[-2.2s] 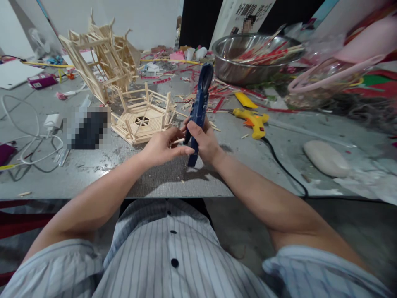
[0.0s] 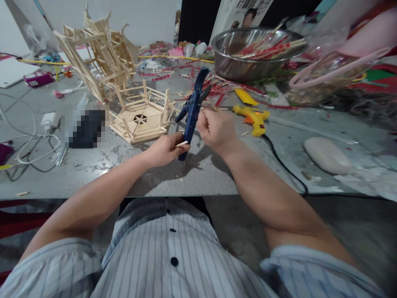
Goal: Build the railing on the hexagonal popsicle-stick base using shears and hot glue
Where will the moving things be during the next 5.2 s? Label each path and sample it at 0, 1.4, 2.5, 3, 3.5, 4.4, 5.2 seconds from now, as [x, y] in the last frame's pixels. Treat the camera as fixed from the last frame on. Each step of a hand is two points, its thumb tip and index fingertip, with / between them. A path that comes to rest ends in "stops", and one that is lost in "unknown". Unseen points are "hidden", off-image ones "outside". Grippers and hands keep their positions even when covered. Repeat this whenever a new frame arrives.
blue shears: [194, 108] [197, 96] [187, 125] [200, 121] stops
thin wooden stick: [182, 144] [179, 134] hidden hidden hidden [157, 123] [148, 125]
left hand: [187, 147]/[177, 149] [188, 142]/[180, 133] [155, 126]/[152, 130] [147, 126]/[150, 130] [149, 124]/[149, 128] [149, 124]/[153, 125] [134, 132]/[136, 128]
right hand: [194, 113]/[201, 125] [183, 118]/[192, 126] [185, 121]/[183, 120] [163, 126]/[159, 113] [162, 125]/[158, 116] [157, 127]/[156, 125] [159, 121]/[160, 127]

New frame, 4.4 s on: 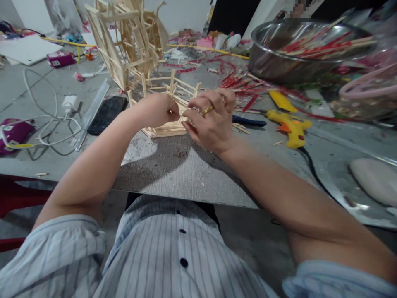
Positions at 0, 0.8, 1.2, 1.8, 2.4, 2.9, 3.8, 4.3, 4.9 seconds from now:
blue shears: [239, 121] [239, 121] [239, 121] [239, 121] [239, 121] [227, 118] [279, 61] [328, 48] hidden
thin wooden stick: [182, 117] [171, 119] [172, 118] [171, 118] [190, 114] [189, 124] [190, 129] [202, 135] [194, 115]
left hand: [174, 118]/[176, 119] [156, 124]/[158, 120] [155, 123]/[156, 120] [156, 123]/[157, 119] [195, 115]/[194, 122] [200, 118]/[193, 120] [201, 121]/[195, 120] [208, 140]/[201, 139] [204, 121]/[192, 120]
right hand: [183, 121]/[180, 119] [186, 115]/[184, 122] [184, 116]/[183, 121] [184, 117]/[181, 118] [220, 114]/[231, 119] [223, 129]/[229, 136] [227, 105]/[219, 97] [249, 106]/[234, 107] [286, 103]/[261, 97]

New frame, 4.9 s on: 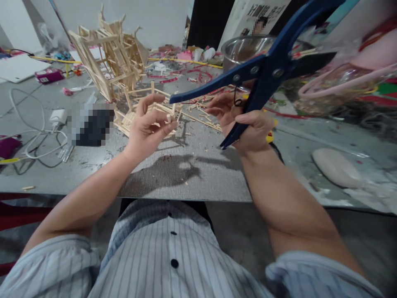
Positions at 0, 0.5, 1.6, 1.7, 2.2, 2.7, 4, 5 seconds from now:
blue shears: [272, 70] [239, 82] [222, 99] [220, 99] [209, 103] [193, 121] [191, 123] [205, 116]
thin wooden stick: [170, 123] [174, 133] [180, 127] [185, 131] [174, 120] [179, 120] [173, 120] [171, 112]
left hand: [177, 127]/[169, 127] [183, 129]/[172, 133] [178, 131]/[171, 133] [176, 136]/[175, 137] [171, 123]/[165, 134] [176, 124]/[169, 135] [175, 127]/[168, 136] [164, 119]/[162, 124]
right hand: [237, 110]/[220, 105] [217, 121]/[212, 114] [190, 122]/[196, 119] [190, 123]/[196, 120] [197, 127]/[200, 109] [192, 136]/[188, 116] [191, 138]/[189, 126] [198, 127]/[211, 115]

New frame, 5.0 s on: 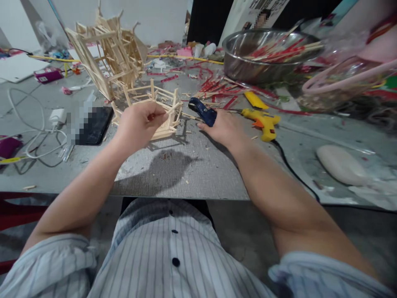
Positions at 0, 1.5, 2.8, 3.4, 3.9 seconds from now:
thin wooden stick: [170, 110] [166, 122] [164, 123] [157, 125] [158, 124]
left hand: [163, 117]/[161, 122] [152, 126]/[155, 130] [154, 126]/[156, 130] [143, 134]/[148, 125] [143, 130]/[144, 127]
right hand: [198, 124]/[212, 112] [170, 124]/[166, 119] [165, 126]/[165, 112] [165, 119]/[167, 124] [167, 120]/[169, 124]

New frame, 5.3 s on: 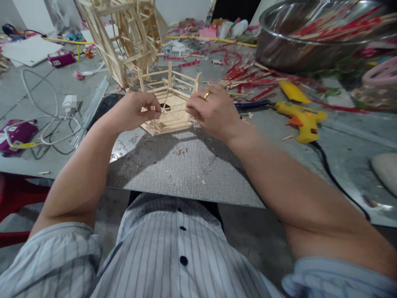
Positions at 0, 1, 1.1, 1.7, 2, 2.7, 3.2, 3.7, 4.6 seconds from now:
thin wooden stick: [174, 111] [175, 109] [176, 109] [175, 110] [176, 109] [176, 109] [180, 107] [192, 106] [186, 109]
left hand: [161, 116]/[159, 116] [163, 111]/[160, 114] [163, 115]/[160, 116] [161, 116]/[160, 116] [162, 112]/[160, 115] [161, 112]/[162, 115] [162, 109]/[165, 104] [183, 109]/[185, 111] [174, 112]/[175, 118]
right hand: [186, 108]/[184, 111] [185, 106]/[183, 110] [185, 107]/[183, 110] [188, 107]/[187, 111] [187, 108]/[187, 111] [188, 107]/[187, 112] [193, 111]/[195, 107] [190, 109]/[188, 113] [181, 109]/[183, 120]

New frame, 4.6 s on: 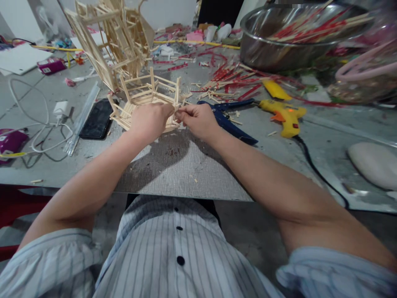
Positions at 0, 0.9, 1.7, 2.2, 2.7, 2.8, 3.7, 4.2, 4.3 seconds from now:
blue shears: [223, 118] [223, 118] [223, 118] [223, 118] [223, 118] [223, 118] [223, 118] [217, 110] [218, 106]
thin wooden stick: [176, 112] [158, 114] [172, 116] [157, 121] [165, 124] [164, 123] [180, 113] [186, 124] [184, 126]
left hand: [164, 115]/[166, 120] [130, 104]/[135, 110] [162, 114]/[167, 115] [132, 71]/[147, 80] [167, 93]/[159, 112] [164, 90]/[160, 108] [177, 119]/[177, 126] [183, 130]/[180, 133] [184, 132]/[180, 135]
right hand: [171, 112]/[174, 122] [176, 115]/[176, 118] [164, 116]/[177, 125] [168, 117]/[174, 126] [165, 116]/[174, 126] [164, 116]/[174, 126] [176, 101]/[183, 107] [217, 121]/[225, 122] [220, 114]/[226, 117]

